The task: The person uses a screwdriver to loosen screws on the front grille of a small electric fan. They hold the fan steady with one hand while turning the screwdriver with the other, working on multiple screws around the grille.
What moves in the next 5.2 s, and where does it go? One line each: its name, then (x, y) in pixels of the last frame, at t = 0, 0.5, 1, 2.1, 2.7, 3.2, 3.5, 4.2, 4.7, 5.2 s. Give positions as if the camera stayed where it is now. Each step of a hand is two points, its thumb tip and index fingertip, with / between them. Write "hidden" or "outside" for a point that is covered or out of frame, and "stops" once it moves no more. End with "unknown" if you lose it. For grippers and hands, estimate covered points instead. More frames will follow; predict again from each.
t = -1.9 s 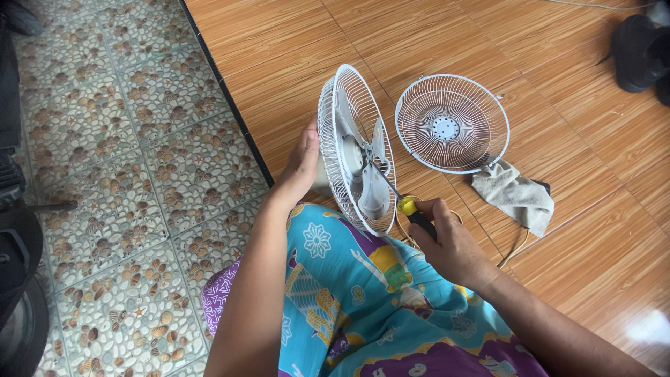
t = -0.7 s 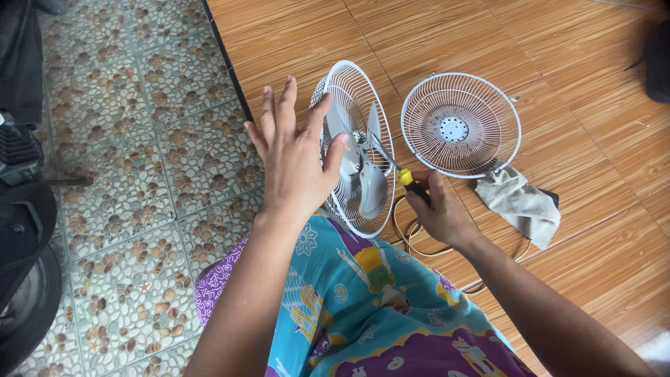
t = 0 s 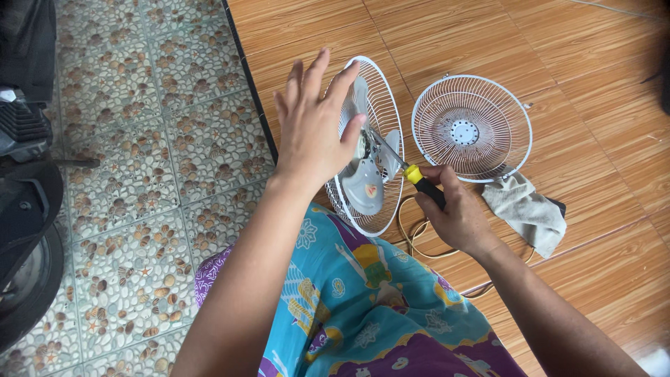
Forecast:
yellow and black screwdriver: (414, 174) (412, 181) (397, 216) (385, 212) (382, 208) (388, 207) (392, 205) (384, 205) stops
left hand: (359, 119)/(357, 62) (356, 182)/(354, 135) (342, 168)/(341, 145) (344, 167)/(338, 137) (347, 169)/(342, 140) (346, 169)/(345, 139) (346, 169)/(347, 139) (350, 167)/(339, 140) (350, 167)/(341, 141) (345, 166)/(341, 143)
right hand: (419, 197)/(427, 173) (419, 203)/(428, 180) (402, 239)/(401, 221) (383, 236)/(387, 217) (392, 226)/(374, 222) (381, 236)/(396, 212) (391, 239)/(404, 199) (380, 245)/(388, 200) (378, 235)/(395, 199) (396, 228)/(383, 213)

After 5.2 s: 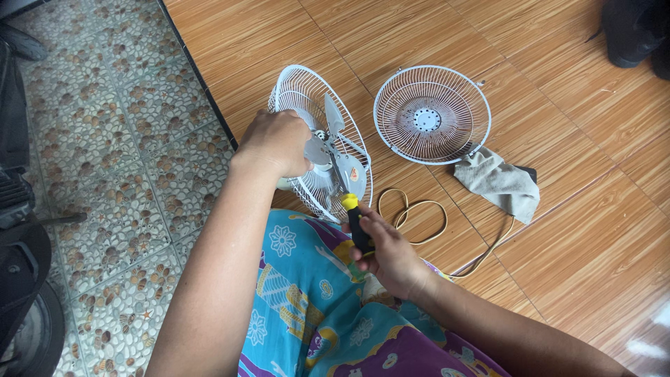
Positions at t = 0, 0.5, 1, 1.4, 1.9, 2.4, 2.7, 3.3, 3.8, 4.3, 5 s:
small white electric fan: (319, 147) (318, 150) (321, 151) (323, 152) (322, 154) (322, 152) (321, 152) (319, 153) (322, 153) (317, 158) (322, 160)
yellow and black screwdriver: (350, 201) (356, 204) (356, 208) (353, 207) (352, 202) (365, 202) (354, 200) (355, 199) (359, 197) (363, 193) (370, 175)
left hand: (305, 169)/(298, 148) (307, 173)/(300, 151) (311, 176)/(300, 155) (307, 173)/(306, 151) (321, 180)/(300, 154) (317, 167)/(299, 149) (316, 167)/(297, 152) (313, 171)/(296, 156) (309, 140)/(281, 81) (280, 126)/(292, 130) (285, 141)/(295, 143)
right hand: (366, 219)/(355, 208) (353, 225)/(365, 209) (370, 214)/(355, 227) (363, 215)/(354, 226) (359, 209)/(349, 222) (365, 220)/(380, 205) (365, 207)/(357, 214) (364, 202)/(358, 215) (359, 221)/(368, 207) (367, 218)/(370, 184) (375, 192)/(382, 169)

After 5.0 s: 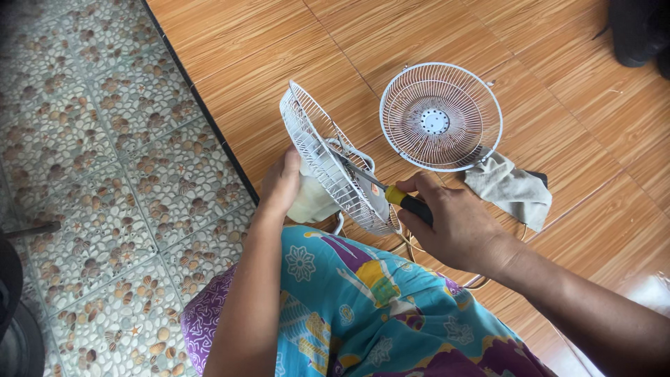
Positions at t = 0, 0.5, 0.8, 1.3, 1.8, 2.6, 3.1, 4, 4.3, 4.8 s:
small white electric fan: (331, 165) (367, 199) (368, 191) (376, 180) (370, 179) (366, 182) (374, 187) (369, 192) stops
yellow and black screwdriver: (395, 195) (422, 194) (469, 179) (413, 182) (407, 155) (386, 169) (422, 168) (421, 244) stops
left hand: (292, 147)/(300, 145) (330, 161)/(338, 161) (320, 161)/(333, 154) (358, 187)/(317, 144) (382, 202)/(335, 146) (384, 199)/(334, 145) (388, 225)/(371, 193) (348, 191)/(346, 176) (355, 194)/(351, 172) (358, 191)/(353, 174)
right hand: (402, 214)/(407, 187) (435, 216)/(438, 180) (457, 206)/(459, 187) (393, 209)/(397, 194) (390, 180)/(392, 170) (387, 187)/(385, 165) (414, 193)/(420, 180) (435, 265)/(425, 244) stops

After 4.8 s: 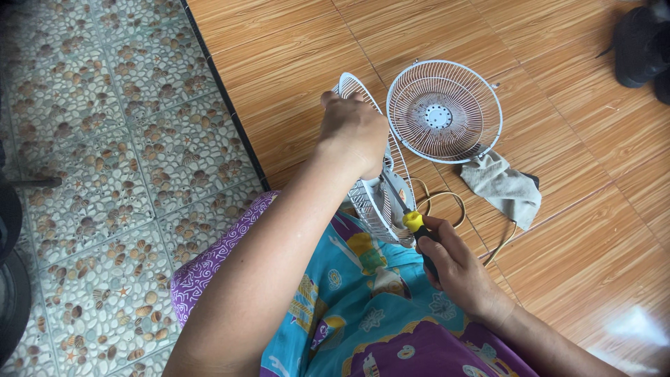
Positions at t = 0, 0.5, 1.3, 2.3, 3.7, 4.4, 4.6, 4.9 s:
small white electric fan: (373, 165) (374, 165) (338, 140) (342, 131) stops
yellow and black screwdriver: (414, 221) (407, 220) (428, 128) (456, 66) (467, 68) (485, 55) (486, 61) (487, 60)
left hand: (362, 162)/(359, 147) (363, 162)/(361, 144) (341, 130)/(325, 121) (351, 133)/(336, 130) stops
right hand: (427, 242)/(419, 224) (428, 242)/(421, 225) (411, 178)/(408, 157) (420, 168)/(410, 146) (429, 168)/(414, 142) (425, 171)/(419, 137) (422, 170)/(420, 142) (426, 180)/(411, 152)

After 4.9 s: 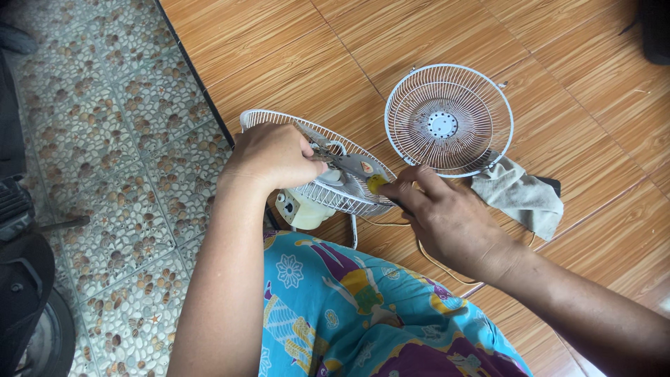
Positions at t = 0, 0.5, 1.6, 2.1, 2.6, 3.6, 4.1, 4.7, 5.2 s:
small white electric fan: (317, 171) (317, 173) (319, 172) (318, 171) (323, 172) (325, 156) stops
yellow and black screwdriver: (377, 184) (373, 185) (374, 183) (396, 178) (429, 175) (392, 182) (392, 182) (397, 189) (417, 189)
left hand: (323, 171)/(310, 164) (322, 171)/(309, 166) (322, 171)/(307, 167) (322, 170)/(309, 164) (334, 165)/(310, 174) (343, 143)/(336, 121) (425, 237)/(420, 221) (388, 219)/(388, 213) (386, 217)/(386, 210)
right hand: (407, 217)/(387, 188) (412, 209)/(386, 188) (416, 205)/(386, 178) (434, 209)/(419, 174) (435, 198)/(438, 186) (365, 150)/(363, 141) (405, 149)/(407, 147) (404, 211)/(404, 196) (423, 200)/(430, 189)

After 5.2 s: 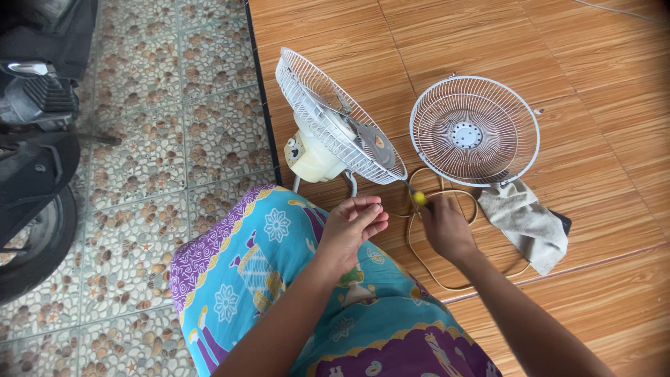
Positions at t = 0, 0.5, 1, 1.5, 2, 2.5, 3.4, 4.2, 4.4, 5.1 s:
yellow and black screwdriver: (419, 198) (473, 238) (477, 236) (483, 243) (492, 239) (425, 176) (396, 158) (393, 161) stops
left hand: (377, 207)/(379, 202) (384, 205)/(390, 197) (386, 201)/(392, 195) (392, 199)/(398, 192) (392, 197)/(400, 166) (317, 136)/(313, 105) (333, 163)/(341, 113) stops
right hand: (421, 210)/(431, 202) (481, 256)/(485, 230) (487, 256)/(492, 226) (493, 266)/(500, 233) (499, 260)/(510, 228) (438, 199)/(441, 173) (408, 178)/(411, 156) (405, 181)/(409, 159) stops

